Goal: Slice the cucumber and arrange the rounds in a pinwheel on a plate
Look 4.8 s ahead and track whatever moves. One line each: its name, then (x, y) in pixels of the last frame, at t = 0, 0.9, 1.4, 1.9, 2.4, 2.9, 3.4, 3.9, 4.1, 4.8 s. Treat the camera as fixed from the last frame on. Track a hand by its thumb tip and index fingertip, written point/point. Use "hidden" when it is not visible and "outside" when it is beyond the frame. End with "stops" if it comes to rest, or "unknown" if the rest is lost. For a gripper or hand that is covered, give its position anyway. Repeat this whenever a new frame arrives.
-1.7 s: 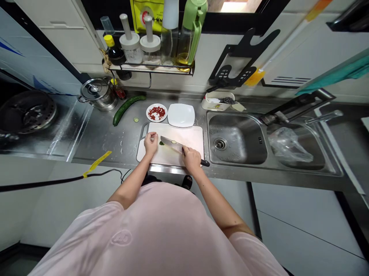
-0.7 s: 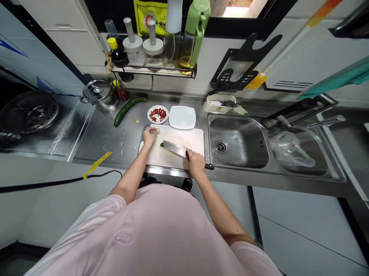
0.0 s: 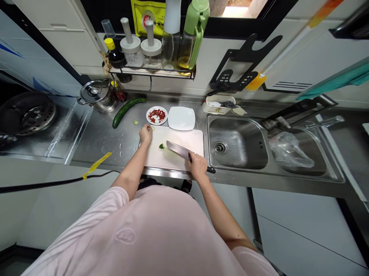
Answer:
kitchen knife with black handle: (183, 151) (178, 149) (170, 151) (168, 151) (168, 151) (167, 150) (166, 149) (163, 146) stops
left hand: (149, 129)/(151, 127) (160, 148)/(161, 146) (162, 148)/(164, 147) stops
right hand: (190, 160)/(190, 153) (184, 156)/(183, 153) (176, 158)/(176, 157) (175, 159)/(175, 159) (176, 161)/(174, 160) (174, 159)/(172, 159) (174, 159)/(171, 159) (171, 156)/(169, 155) (172, 157)/(170, 157) (171, 154)/(169, 154)

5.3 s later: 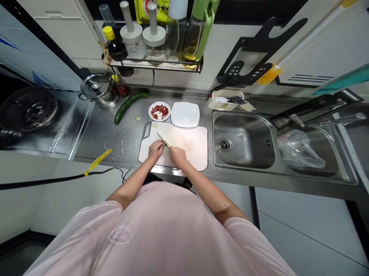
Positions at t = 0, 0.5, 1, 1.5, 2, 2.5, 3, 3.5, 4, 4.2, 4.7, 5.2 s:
kitchen knife with black handle: (166, 143) (167, 145) (170, 149) (172, 150) (171, 148) (176, 155) (187, 154) (192, 152) (190, 151) stops
left hand: (163, 145)/(166, 146) (163, 145)/(166, 146) (163, 145)/(166, 145) (163, 145)/(165, 144) (163, 145)/(165, 144) (163, 145)/(165, 144) (162, 144)/(162, 140) (170, 143)/(169, 139) (169, 141)/(168, 140) stops
right hand: (174, 152)/(172, 152) (176, 153)/(173, 153) (178, 157)/(176, 157) (180, 158)/(177, 158) (178, 157)/(176, 157) (184, 165)/(182, 163) (192, 165)/(191, 166) (196, 162)/(196, 163) (195, 162)/(194, 163) stops

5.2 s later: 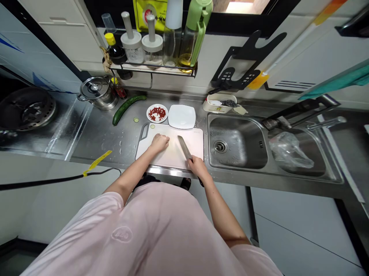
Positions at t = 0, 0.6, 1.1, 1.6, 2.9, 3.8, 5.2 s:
kitchen knife with black handle: (186, 150) (184, 149) (182, 148) (182, 148) (179, 149) (170, 151) (167, 147)
left hand: (167, 142)/(167, 143) (166, 140)/(169, 138) (152, 128)/(152, 125) (151, 127)/(152, 124) (163, 146)/(163, 144) stops
right hand: (189, 160)/(188, 161) (188, 158)/(188, 160) (186, 158)/(185, 159) (186, 157)/(185, 159) (184, 158)/(183, 159) (176, 160)/(176, 160) (175, 158)/(172, 157)

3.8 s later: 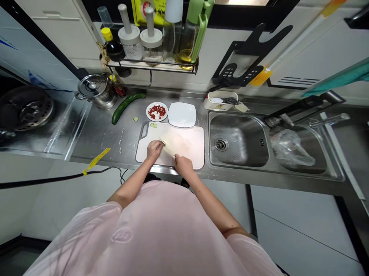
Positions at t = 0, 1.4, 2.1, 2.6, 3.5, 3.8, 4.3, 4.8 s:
kitchen knife with black handle: (170, 150) (167, 146) (165, 144) (165, 144) (165, 143) (165, 143) (166, 144) (170, 148)
right hand: (177, 159)/(177, 159) (175, 157)/(172, 156) (173, 153)/(171, 153) (173, 153)/(171, 153) (172, 151)/(169, 151) (173, 152)/(170, 152) (173, 152)/(171, 153) (177, 157)/(175, 157)

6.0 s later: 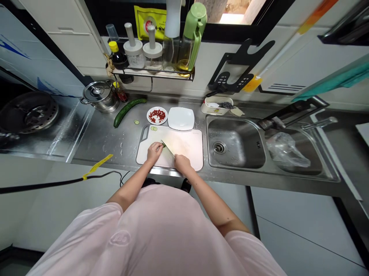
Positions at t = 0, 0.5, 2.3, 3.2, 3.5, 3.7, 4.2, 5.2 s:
kitchen knife with black handle: (171, 152) (172, 150) (182, 150) (183, 149) (182, 148) (182, 148) (172, 148) (167, 150)
left hand: (162, 146)/(163, 147) (162, 146)/(163, 145) (157, 132)/(157, 131) (155, 130)/(156, 129) (155, 131)/(155, 129) (155, 136)/(156, 134) (161, 146)/(163, 145) (162, 146)/(164, 148)
right hand: (178, 160)/(176, 160) (178, 160)/(179, 159) (187, 159)/(189, 153) (187, 158)/(189, 152) (188, 158)/(188, 154) (188, 158)/(187, 153) (177, 157)/(177, 156) (174, 159)/(173, 159)

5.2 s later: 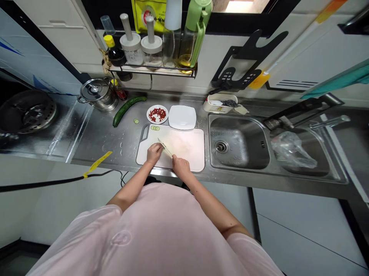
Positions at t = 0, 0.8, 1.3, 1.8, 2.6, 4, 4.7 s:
right hand: (174, 160)/(174, 160) (174, 158)/(172, 157) (173, 157)/(171, 156) (173, 156)/(171, 156) (173, 155)/(170, 154) (172, 153)/(170, 154) (175, 158)/(173, 158)

